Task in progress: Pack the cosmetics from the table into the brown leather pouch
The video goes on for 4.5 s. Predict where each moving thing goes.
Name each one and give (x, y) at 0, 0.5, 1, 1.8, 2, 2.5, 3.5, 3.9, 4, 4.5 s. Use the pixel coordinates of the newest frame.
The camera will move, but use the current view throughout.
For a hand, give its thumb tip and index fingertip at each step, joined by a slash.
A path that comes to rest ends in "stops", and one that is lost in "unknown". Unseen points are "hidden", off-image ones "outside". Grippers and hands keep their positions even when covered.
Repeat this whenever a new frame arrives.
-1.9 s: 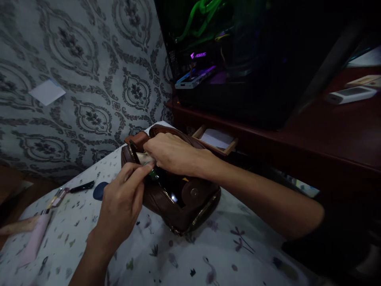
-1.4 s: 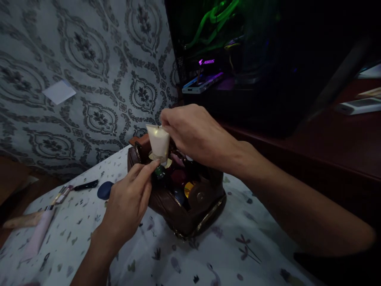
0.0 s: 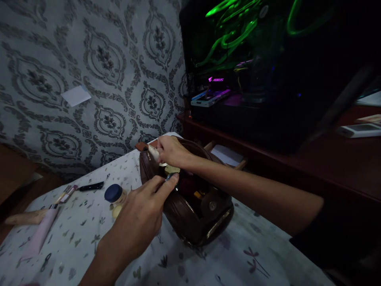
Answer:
left hand: (157, 192)/(179, 176) (157, 193)/(179, 175) (154, 196)/(178, 174) (155, 192)/(177, 174) (162, 189)/(177, 173) (165, 185)/(174, 167) (168, 215)/(175, 196) (174, 216)/(171, 202) (175, 216)/(171, 202) (176, 220)/(169, 198)
right hand: (160, 154)/(157, 154) (157, 168)/(157, 162) (151, 162)/(153, 159) (151, 151)/(154, 153) (154, 144)/(154, 146) (183, 168)/(173, 173) (179, 177)/(162, 171) (179, 178)/(162, 170) (177, 178)/(162, 171) (167, 185)/(164, 179)

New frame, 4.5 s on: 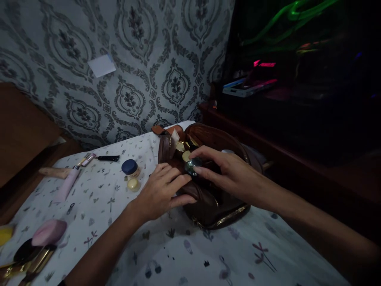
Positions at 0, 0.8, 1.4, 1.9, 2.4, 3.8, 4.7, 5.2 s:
pink tube with silver cap: (68, 184) (68, 184) (68, 184) (68, 184) (68, 184) (68, 184) (86, 178) (91, 179)
shiny green bottle: (192, 167) (193, 161) (185, 153) stops
left hand: (198, 201)/(189, 181) (195, 205)/(188, 172) (155, 210)/(153, 190) (133, 201)/(134, 191) (123, 194)/(126, 186) (71, 190)/(65, 184) (74, 182)/(81, 181) (90, 184)/(89, 178)
right hand: (194, 168)/(188, 162) (191, 167)/(183, 156) (190, 168)/(182, 149) (180, 150)/(177, 141) (175, 150)/(170, 145) (122, 214)/(121, 213) (126, 213)/(121, 214) (126, 213)/(120, 215)

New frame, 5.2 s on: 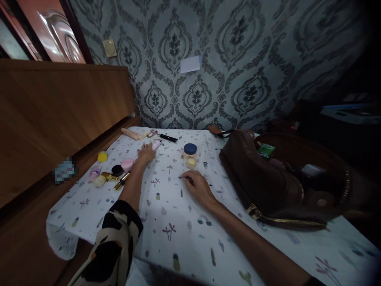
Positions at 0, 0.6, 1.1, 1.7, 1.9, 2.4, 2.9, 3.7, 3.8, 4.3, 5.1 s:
pink tube with silver cap: (154, 147) (161, 156) (167, 167) (177, 179) (179, 182) (194, 182) (198, 178) (199, 178) (200, 178) (200, 180) (204, 177)
left hand: (155, 150)/(153, 146) (164, 150)/(161, 152) (173, 160)/(167, 161) (181, 169)/(184, 164) (186, 171)/(187, 165) (195, 160)/(187, 162) (198, 151)/(190, 160) (193, 153)/(185, 158) (192, 154)/(187, 158) (201, 151)/(191, 160) (204, 148)/(197, 154)
right hand: (186, 179)/(181, 179) (186, 179)/(181, 179) (186, 177)/(182, 175) (182, 177)/(185, 164) (182, 179)/(183, 163) (184, 176)/(181, 174) (187, 180)/(188, 174) (187, 179)/(189, 172) (187, 178)/(189, 172) (187, 174)/(187, 176) (195, 164)/(186, 173)

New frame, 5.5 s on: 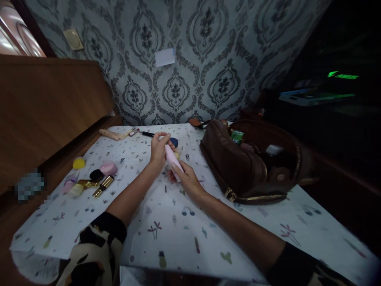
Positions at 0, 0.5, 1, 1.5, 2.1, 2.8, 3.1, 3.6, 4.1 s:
pink tube with silver cap: (173, 160) (183, 155) (193, 156) (197, 160) (191, 143) (242, 121) (278, 120) (316, 133) (309, 118)
left hand: (171, 132)/(165, 135) (195, 146)/(190, 156) (190, 160)/(190, 159) (199, 181)/(189, 185) (197, 168)/(188, 172) (215, 146)/(221, 141) (242, 136)/(243, 131) (237, 137)/(246, 131) (235, 141)/(247, 136)
right hand: (170, 163)/(170, 165) (183, 154)/(176, 157) (189, 150)/(190, 154) (207, 138)/(203, 146) (186, 152)/(186, 153) (245, 127)/(237, 126) (289, 125)/(271, 126) (326, 130)/(302, 122) (313, 120)/(318, 116)

